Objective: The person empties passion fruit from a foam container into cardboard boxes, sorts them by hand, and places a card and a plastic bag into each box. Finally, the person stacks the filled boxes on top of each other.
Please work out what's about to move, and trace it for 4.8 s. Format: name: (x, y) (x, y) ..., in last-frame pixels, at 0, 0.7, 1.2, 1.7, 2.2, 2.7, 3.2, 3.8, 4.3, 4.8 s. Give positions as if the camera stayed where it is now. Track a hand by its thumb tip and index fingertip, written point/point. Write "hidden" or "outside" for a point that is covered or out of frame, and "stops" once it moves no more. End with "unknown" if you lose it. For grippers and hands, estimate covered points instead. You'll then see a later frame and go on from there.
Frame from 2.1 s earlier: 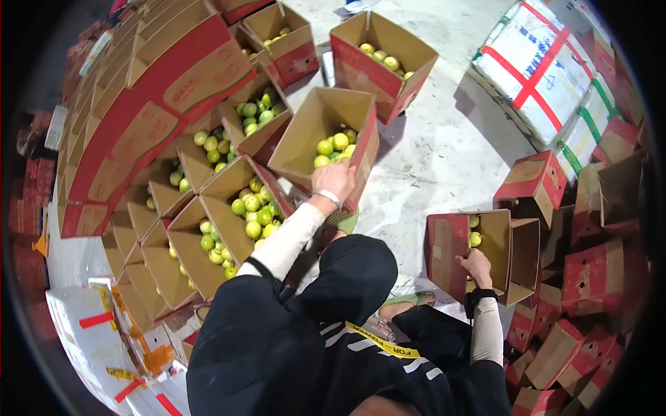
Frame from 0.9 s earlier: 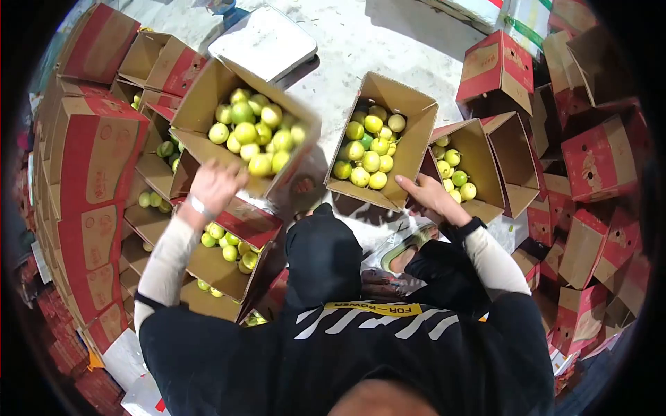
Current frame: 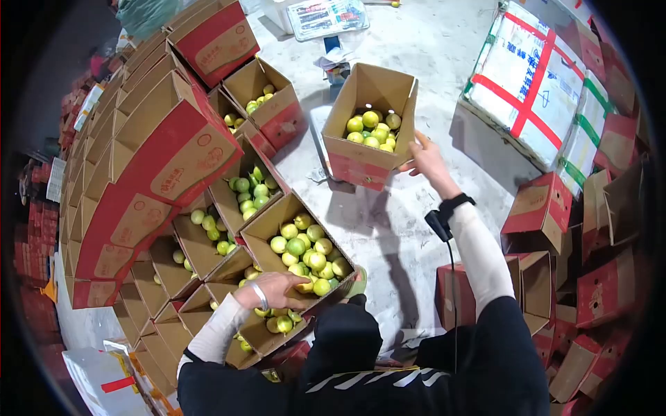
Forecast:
red cardboard box of passion fruit: (463, 294) (483, 299) (469, 260) (490, 97) (416, 35) (429, 16) (439, 27) (454, 26) (464, 89) (479, 172)
left hand: (300, 307)/(306, 280) (431, 361)/(446, 347) unknown
right hand: (415, 149)/(410, 140) (467, 318)/(473, 313) (522, 292)/(514, 285) (534, 92)/(505, 75) (432, 27)/(410, 30) (432, 10)/(412, 17) (452, 14)/(431, 23) (457, 12)/(436, 19) (535, 80)/(521, 83) (536, 185)/(519, 188)

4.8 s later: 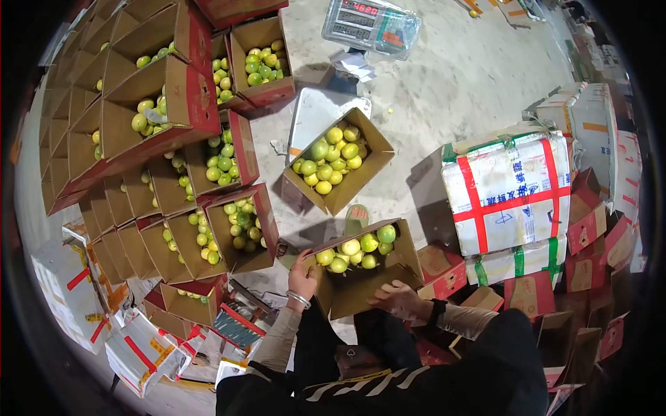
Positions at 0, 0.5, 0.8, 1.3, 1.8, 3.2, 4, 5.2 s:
red cardboard box of passion fruit: (364, 268) (368, 230) stops
yellow passion fruit: hidden hidden (340, 149) (358, 226) hidden (363, 189) hidden hidden
left hand: (314, 268)/(309, 249) (341, 247)/(335, 229) (332, 262)/(325, 250) (310, 319)/(308, 314) (266, 337)/(266, 331) (287, 274)/(286, 269) (146, 339)/(146, 335) (185, 319)/(188, 318)
right hand: (383, 306)/(372, 300) (388, 251)/(385, 247) (344, 156)/(343, 153) (361, 239)/(361, 214) (336, 303)/(339, 284) (354, 202)/(368, 178) (134, 317)/(126, 308) (193, 330)/(195, 321)

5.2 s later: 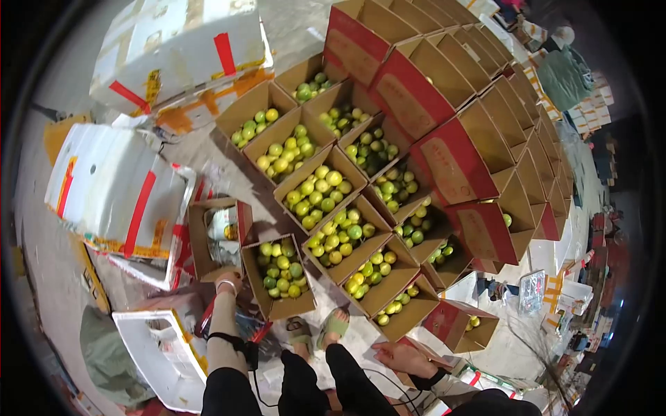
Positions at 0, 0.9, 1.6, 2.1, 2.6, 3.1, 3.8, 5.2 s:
stack of printed cards: (223, 224) (220, 220) (264, 146) (267, 125) (246, 127) (219, 147) (233, 170) (255, 236)
printed passion fruit card: hidden hidden (317, 210) (343, 101) stops
printed passion fruit card: hidden hidden hidden (301, 173) (322, 89) (294, 82) stops
printed passion fruit card: hidden hidden hidden hidden hidden (269, 136) (262, 117) (262, 117)
printed passion fruit card: hidden hidden hidden hidden hidden hidden (297, 133) (302, 149)
left hand: (240, 275)/(239, 274) (222, 232)/(218, 234) (264, 173)/(274, 165) (281, 146)/(275, 139) (257, 145)/(251, 142) (225, 161)/(222, 159) (233, 186)/(232, 183) (260, 254)/(257, 251)
right hand: (378, 354)/(376, 345) (356, 348)/(356, 341) (311, 169)/(314, 165) (306, 124)/(313, 134) (312, 82)/(317, 91) (265, 117)/(272, 127) (295, 148)/(305, 160) (307, 162)/(311, 147)

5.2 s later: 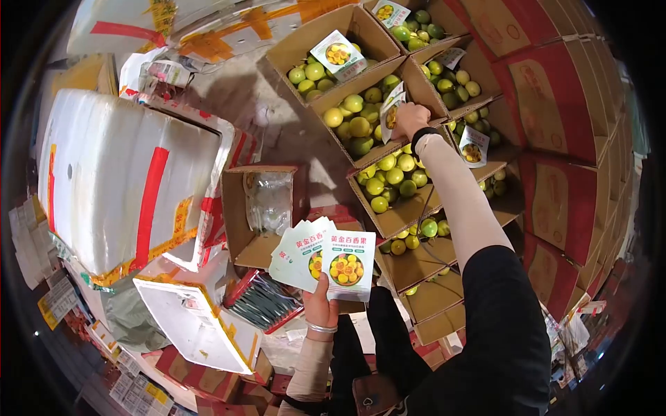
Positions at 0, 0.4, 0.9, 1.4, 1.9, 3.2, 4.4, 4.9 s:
stack of printed cards: (323, 260) (330, 270) (338, 270) (428, 230) (407, 275) (399, 300) (488, 317) (494, 338)
printed passion fruit card: hidden hidden hidden (483, 218) (498, 209) (498, 209) hidden hidden
printed passion fruit card: hidden hidden hidden hidden (486, 241) (489, 226) stops
printed passion fruit card: hidden hidden hidden hidden hidden (411, 287) hidden (422, 276)
printed passion fruit card: hidden hidden hidden hidden hidden hidden (461, 303) (508, 260)
left hand: (324, 275)/(317, 263) (329, 283)/(322, 270) (338, 293)/(332, 275) (434, 257)/(428, 237) (407, 298)/(403, 279) (395, 314)/(392, 301) (484, 327)/(485, 313) (488, 350)/(490, 337)
right hand: (397, 132)/(404, 110) (390, 114)/(392, 112) (425, 211)/(439, 192) (498, 237)/(496, 237) (488, 276)/(495, 274) (430, 320)/(428, 314) (496, 328)/(503, 315) (488, 358)/(484, 354)

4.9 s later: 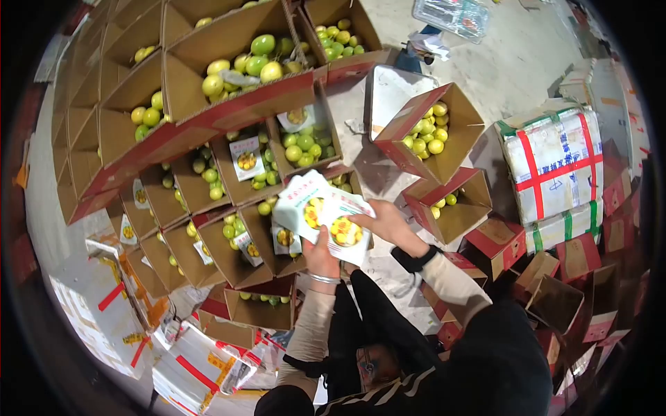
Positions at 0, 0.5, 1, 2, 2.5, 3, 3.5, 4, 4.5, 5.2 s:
stack of printed cards: (314, 211) (356, 209) (425, 227) (254, 93) (293, 20) (170, 62) (144, 19) (103, 49) outside outside
printed passion fruit card: (349, 229) (436, 133) (417, 149) (417, 149) hidden hidden hidden hidden hidden hidden
printed passion fruit card: hidden hidden (413, 262) (371, 35) (342, 39) stops
printed passion fruit card: hidden hidden hidden hidden hidden hidden (251, 93) (216, 41) outside outside
left hand: (325, 227)/(316, 213) (357, 221)/(353, 208) (426, 246)/(425, 235) (284, 115)/(269, 109) (303, 23)/(301, 26) (185, 60)/(178, 66) (149, 21)/(165, 19) (105, 46)/(113, 51) outside outside
right hand: (353, 219)/(361, 212) (456, 157)/(477, 145) (452, 267)/(445, 274) (380, 17)/(387, 21) (332, 13)/(343, 21) (294, 9)/(306, 12) outside outside outside outside

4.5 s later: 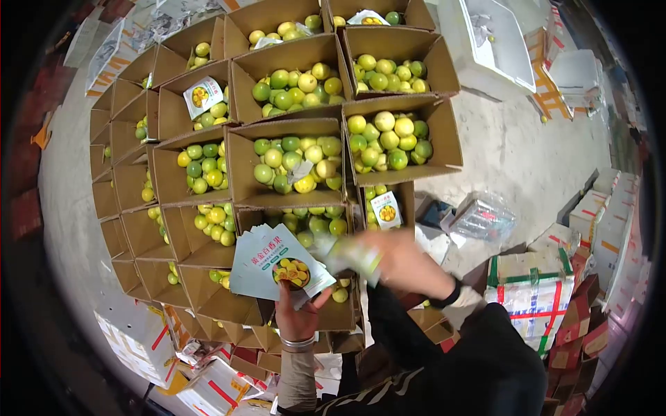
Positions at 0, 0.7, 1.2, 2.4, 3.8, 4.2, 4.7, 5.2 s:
stack of printed cards: (279, 266) (293, 220) (269, 229) (225, 305) (203, 345) (209, 345) (220, 343) (211, 355)
printed passion fruit card: (352, 255) (413, 127) stops
printed passion fruit card: hidden (380, 148) (235, 172) stops
printed passion fruit card: hidden hidden (280, 234) (147, 191) (147, 191) (147, 191) hidden hidden
printed passion fruit card: hidden hidden hidden (207, 149) (184, 223) stops
printed passion fruit card: hidden hidden hidden hidden (200, 280) (201, 263) stops
printed passion fruit card: hidden hidden hidden hidden hidden (223, 345) (260, 276) (260, 276)
left hand: (282, 287)/(287, 267) (304, 239)/(303, 223) (290, 244)/(281, 228) (236, 315)/(234, 304) (211, 349)/(209, 337) (221, 351)/(215, 341) (232, 352)/(222, 342) (216, 364)/(214, 356)
right hand: (365, 247)/(367, 235) (400, 134)/(388, 115) (311, 223)/(316, 213) (216, 151)/(224, 144) (209, 277)/(203, 262) (221, 341)/(215, 330) (243, 324)/(254, 300) (214, 316)/(221, 296)

